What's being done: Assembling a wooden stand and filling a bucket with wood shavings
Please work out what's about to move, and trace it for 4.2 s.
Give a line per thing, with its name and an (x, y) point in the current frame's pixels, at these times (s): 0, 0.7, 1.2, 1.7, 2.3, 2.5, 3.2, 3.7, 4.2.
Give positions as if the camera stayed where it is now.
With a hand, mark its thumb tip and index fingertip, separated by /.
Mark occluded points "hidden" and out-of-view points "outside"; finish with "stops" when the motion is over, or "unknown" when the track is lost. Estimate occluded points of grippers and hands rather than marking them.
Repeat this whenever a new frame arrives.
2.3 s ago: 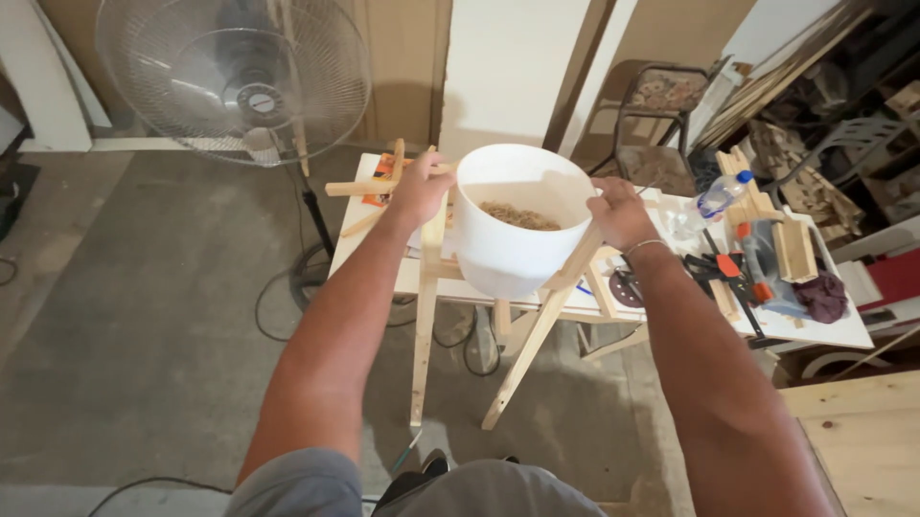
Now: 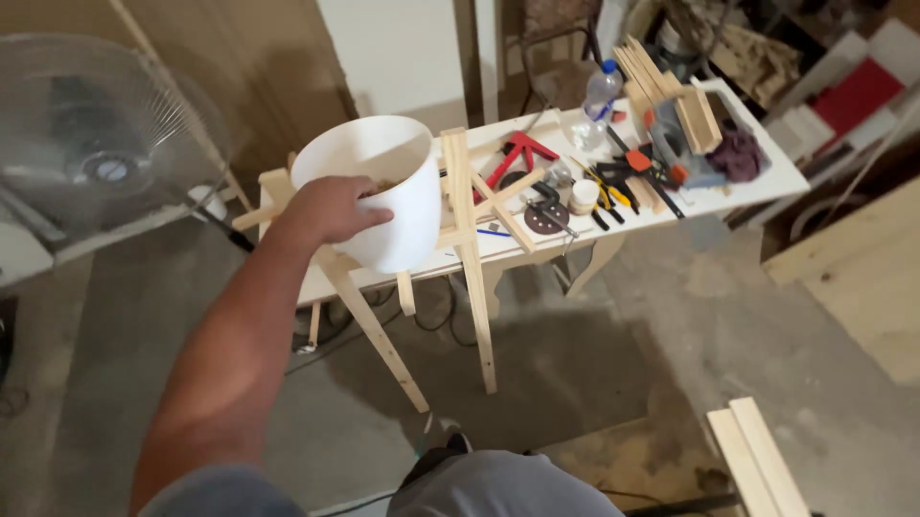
black metal try square: hidden hidden (719, 356) (465, 354) (414, 388) (388, 392) (240, 316) (222, 201) (252, 190)
blue pen: (493, 233) (493, 233) (493, 233) (493, 233) (493, 233) (493, 233) (485, 234) (509, 262) (478, 346)
left hand: (391, 216)/(374, 196) (393, 215)/(373, 199) (408, 235)/(386, 209) (485, 366)/(485, 383) (405, 394)/(402, 400) (375, 392)/(382, 398) (214, 312)/(209, 306) (206, 170)/(216, 167) (240, 155)/(248, 151)

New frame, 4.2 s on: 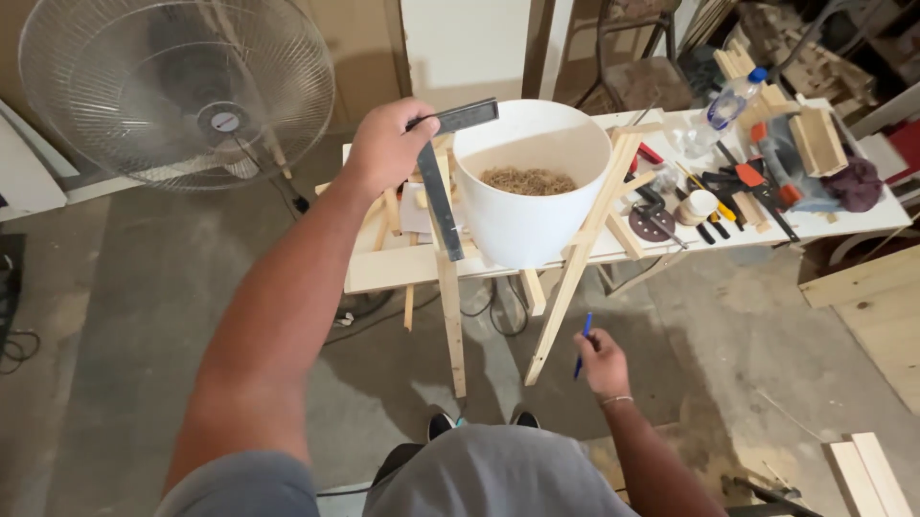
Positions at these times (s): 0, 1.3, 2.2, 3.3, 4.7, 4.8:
blue pen: (582, 345) (561, 364) (542, 351) (471, 323) (455, 208) (453, 196)
right hand: (580, 336)/(581, 340) (560, 355)/(559, 364) (534, 355)/(531, 346) (471, 333)/(463, 320) (464, 257)/(457, 225) (461, 248)/(454, 215)

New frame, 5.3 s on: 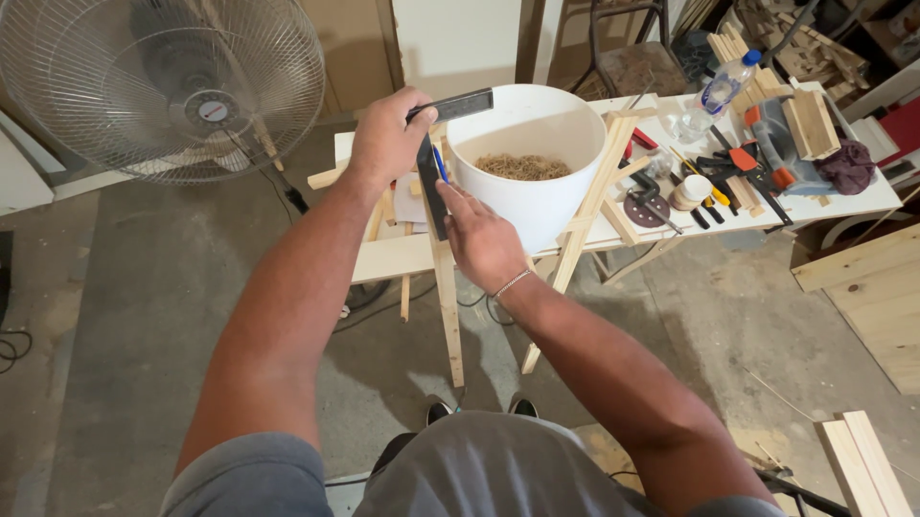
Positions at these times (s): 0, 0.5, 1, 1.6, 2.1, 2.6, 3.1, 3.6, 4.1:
black metal try square: (428, 157) (428, 157) (428, 158) (431, 159) (430, 159) (429, 160) (430, 161) (430, 161) (395, 167)
blue pen: (440, 165) (438, 162) (441, 175) (451, 212) (444, 177) (440, 168) (446, 198) (460, 234) (525, 360)
left hand: (430, 110)/(431, 117) (431, 111)/(431, 116) (431, 112)/(430, 119) (431, 110)/(431, 117) (431, 111)/(430, 118) (431, 111)/(430, 117) (430, 111)/(430, 119) (430, 111)/(430, 120) (389, 123)/(392, 125)
right hand: (451, 220)/(442, 184) (451, 217)/(441, 181) (454, 227)/(444, 192) (462, 254)/(453, 225) (453, 229)/(446, 196) (453, 222)/(443, 187) (458, 243)/(448, 213) (470, 270)/(462, 249) (525, 370)/(521, 352)

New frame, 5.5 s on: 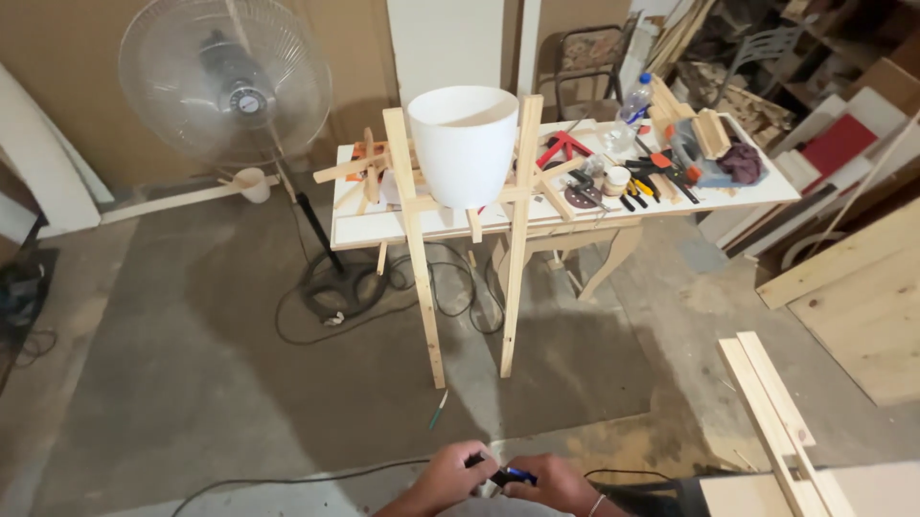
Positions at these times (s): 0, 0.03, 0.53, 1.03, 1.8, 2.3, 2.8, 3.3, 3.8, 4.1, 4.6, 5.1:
white plastic bucket with wood shavings: (463, 145) (463, 145) (463, 145) (463, 145) (463, 145) (463, 145) (463, 145) (463, 145) (455, 135) (456, 137) (467, 125) (470, 101)
black metal try square: (486, 471) (486, 473) outside (505, 506) (608, 422) (666, 303) (668, 190) (615, 166) (609, 174) (614, 152) stops
blue pen: (519, 475) (516, 480) outside outside (671, 431) (692, 294) (689, 205) (655, 169) (651, 179) (580, 180) (556, 192) (566, 200)
left hand: (494, 463)/(492, 471) (493, 467)/(490, 476) outside (497, 503)/outside (484, 478)/(469, 489) (440, 363)/(435, 382) (483, 277)/(475, 285) (472, 140)/(452, 127) (479, 158)/(461, 140) (476, 160)/(459, 148) (488, 152)/(469, 146) (480, 146)/(465, 149)
right hand: (506, 488)/(513, 486) (504, 492)/(514, 491) outside outside (652, 427)/(650, 452) (673, 293)/(666, 305) (677, 205)/(675, 212) (645, 172)/(645, 181) (642, 183)/(651, 187) (585, 191)/(584, 181) (563, 199)/(562, 201) (575, 191)/(578, 193)

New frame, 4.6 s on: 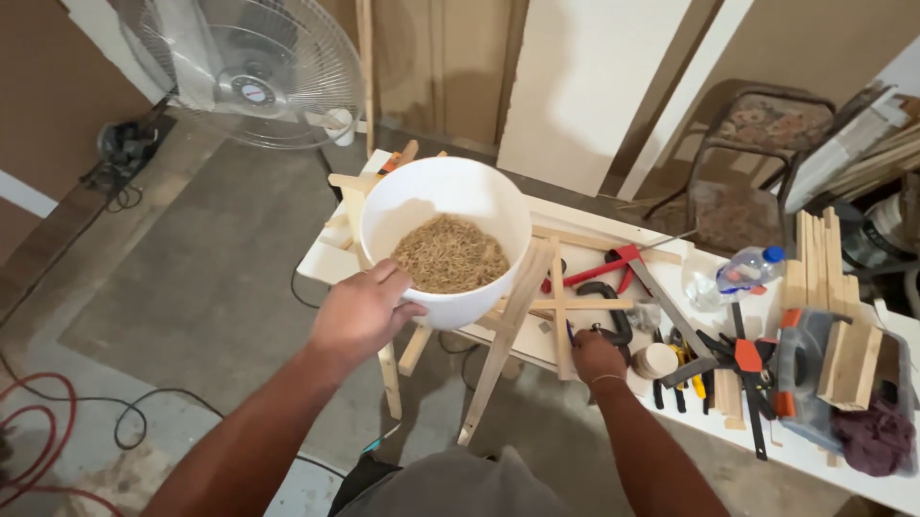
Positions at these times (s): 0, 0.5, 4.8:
white plastic bucket with wood shavings: (446, 241) (392, 262) (286, 123)
left hand: (424, 312)/(404, 292) (300, 384)/(287, 372) unknown
right hand: (576, 345)/(577, 344) (592, 348)/(598, 349) (193, 155)/(188, 170)

